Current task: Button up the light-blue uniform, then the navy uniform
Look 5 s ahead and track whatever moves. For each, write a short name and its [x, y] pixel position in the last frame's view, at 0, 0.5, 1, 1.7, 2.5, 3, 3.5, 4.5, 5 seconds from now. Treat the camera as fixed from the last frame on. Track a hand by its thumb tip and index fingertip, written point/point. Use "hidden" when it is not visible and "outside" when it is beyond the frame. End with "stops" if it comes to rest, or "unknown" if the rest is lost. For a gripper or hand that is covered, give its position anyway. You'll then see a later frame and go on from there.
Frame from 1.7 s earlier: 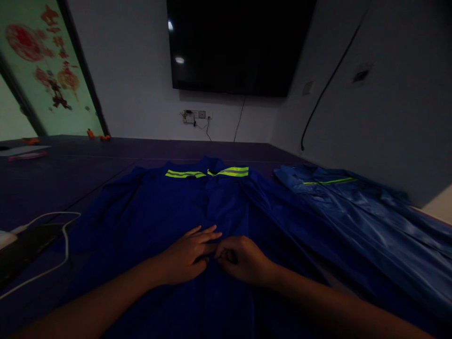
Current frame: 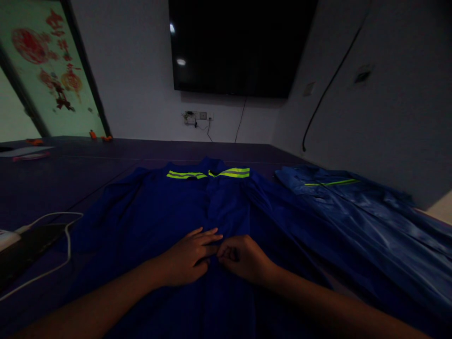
right hand: [224, 261]/[218, 261] [221, 265]/[221, 265] [222, 266]/[222, 269] [224, 265]/[224, 269] [225, 264]/[224, 267] [224, 264]/[223, 267] [221, 264]/[222, 264] [219, 264]/[218, 265] [220, 264]/[219, 266]

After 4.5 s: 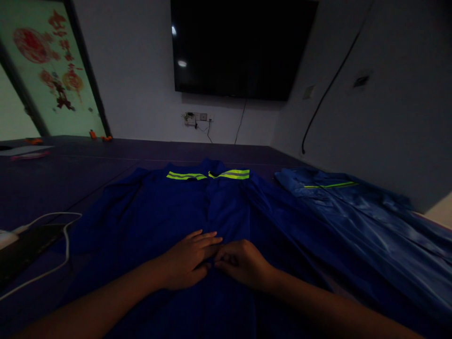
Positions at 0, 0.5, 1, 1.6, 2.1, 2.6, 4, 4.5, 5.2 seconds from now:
left hand: [205, 269]/[228, 249] [207, 270]/[229, 249] [206, 270]/[229, 249] [208, 270]/[228, 249] [208, 273]/[229, 250] [208, 273]/[228, 251] [209, 274]/[227, 255] stops

